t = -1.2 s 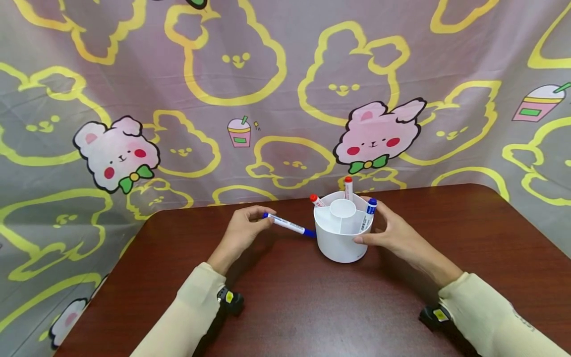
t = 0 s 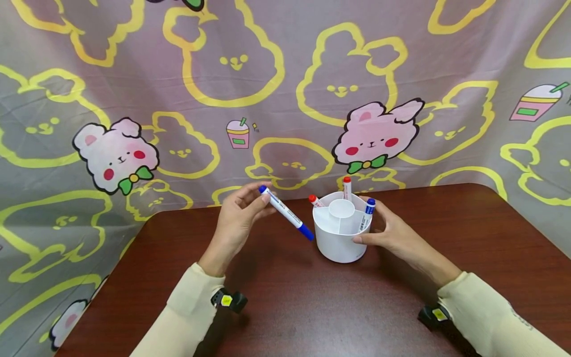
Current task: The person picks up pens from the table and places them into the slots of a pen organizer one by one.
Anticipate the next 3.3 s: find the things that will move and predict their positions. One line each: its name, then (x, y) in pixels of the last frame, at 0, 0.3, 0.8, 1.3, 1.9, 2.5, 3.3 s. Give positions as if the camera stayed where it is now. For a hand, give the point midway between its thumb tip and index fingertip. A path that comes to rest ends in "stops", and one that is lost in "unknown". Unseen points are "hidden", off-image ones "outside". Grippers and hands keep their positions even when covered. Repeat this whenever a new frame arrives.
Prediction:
white marker with blue cap: (286, 212) (290, 206) (301, 205) (324, 218) (329, 223) (333, 228) (332, 228)
left hand: (271, 191) (276, 189) (293, 192) (325, 210) (334, 219) (339, 227) (335, 224)

